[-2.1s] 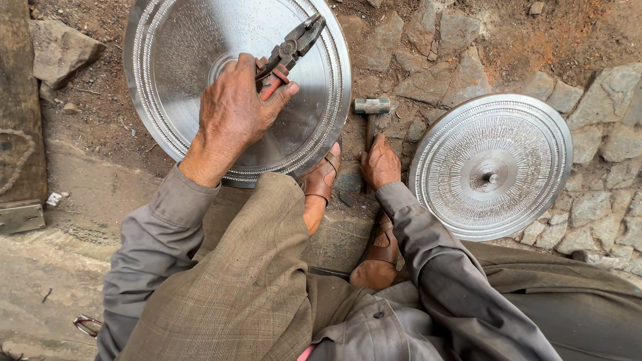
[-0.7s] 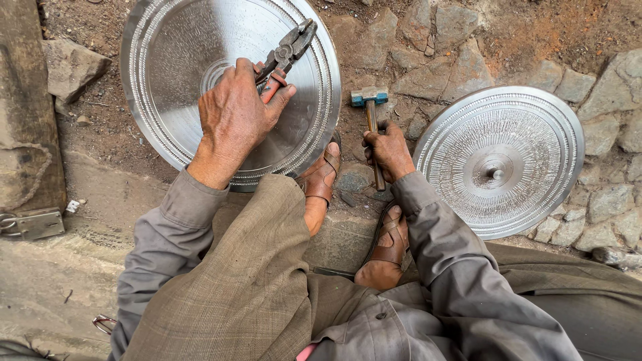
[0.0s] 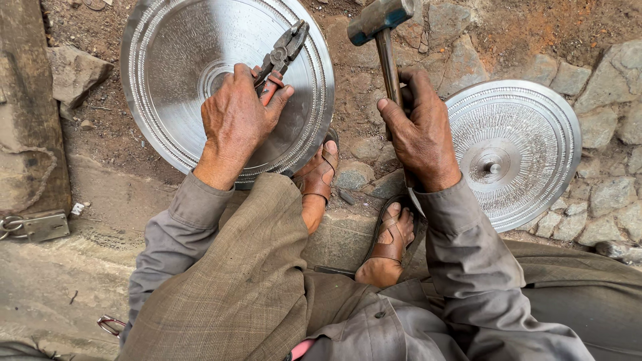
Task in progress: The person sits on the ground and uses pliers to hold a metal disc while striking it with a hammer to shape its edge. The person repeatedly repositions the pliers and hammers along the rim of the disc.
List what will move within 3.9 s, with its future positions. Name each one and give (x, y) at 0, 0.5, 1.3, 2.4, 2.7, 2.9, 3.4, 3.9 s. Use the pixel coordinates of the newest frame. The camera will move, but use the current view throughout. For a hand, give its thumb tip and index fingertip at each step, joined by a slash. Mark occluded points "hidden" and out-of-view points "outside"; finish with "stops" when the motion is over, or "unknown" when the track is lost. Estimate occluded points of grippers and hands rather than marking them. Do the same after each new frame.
pliers with red handles: (278, 59) (279, 59) (281, 60) (291, 56) (270, 60) (270, 77) (321, 131) (322, 134)
small hammer with wooden handle: (388, 68) (382, 70) (371, 67) (410, 33) (382, 103) (376, 114) (364, 108) (364, 108)
left hand: (292, 94)/(250, 81) (292, 94)/(251, 82) (295, 93)/(253, 81) (300, 87)/(259, 78) (291, 95)/(251, 89) (289, 112)/(253, 106) (324, 162)/(295, 148) (322, 164)/(296, 148)
right hand: (383, 103)/(392, 82) (377, 107)/(388, 82) (368, 109)/(383, 74) (399, 82)/(413, 31) (372, 120)/(387, 94) (368, 123)/(384, 97) (347, 124)/(335, 94) (350, 128)/(339, 108)

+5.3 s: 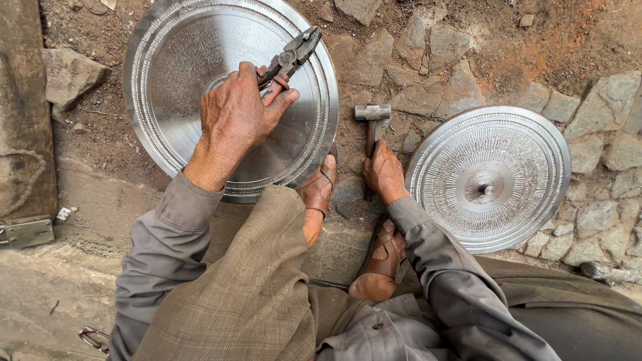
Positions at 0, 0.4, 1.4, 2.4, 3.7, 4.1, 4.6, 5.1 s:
pliers with red handles: (286, 61) (286, 61) (293, 63) (294, 59) (293, 64) (302, 63) (290, 62) (288, 65)
small hammer with wooden handle: (372, 134) (372, 135) (399, 75) (417, 75) (402, 90) (347, 52) (399, 122) (397, 117)
right hand: (358, 152)/(375, 138) (359, 151)/(375, 136) (400, 123)/(404, 99) (416, 131)/(433, 86) (410, 138)/(420, 94) (395, 80)/(409, 16) (402, 160)/(411, 123) (399, 157)/(408, 120)

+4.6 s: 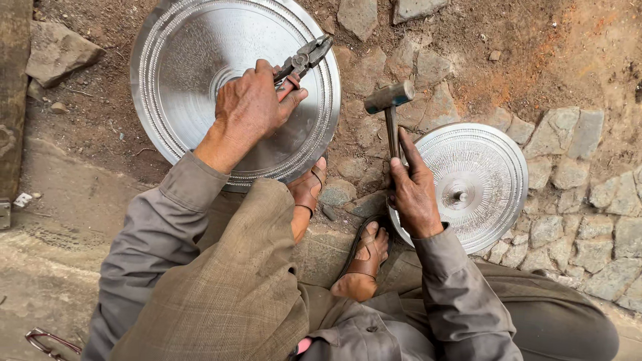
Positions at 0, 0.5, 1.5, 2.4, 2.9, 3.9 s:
small hammer with wooden handle: (392, 127) (390, 123) (353, 72) (387, 131) (385, 130) (392, 93)
right hand: (393, 161)/(402, 130) (391, 159)/(400, 127) (372, 111)/(368, 70) (389, 167)/(396, 136) (390, 168)/(397, 136) (390, 139)/(398, 110)

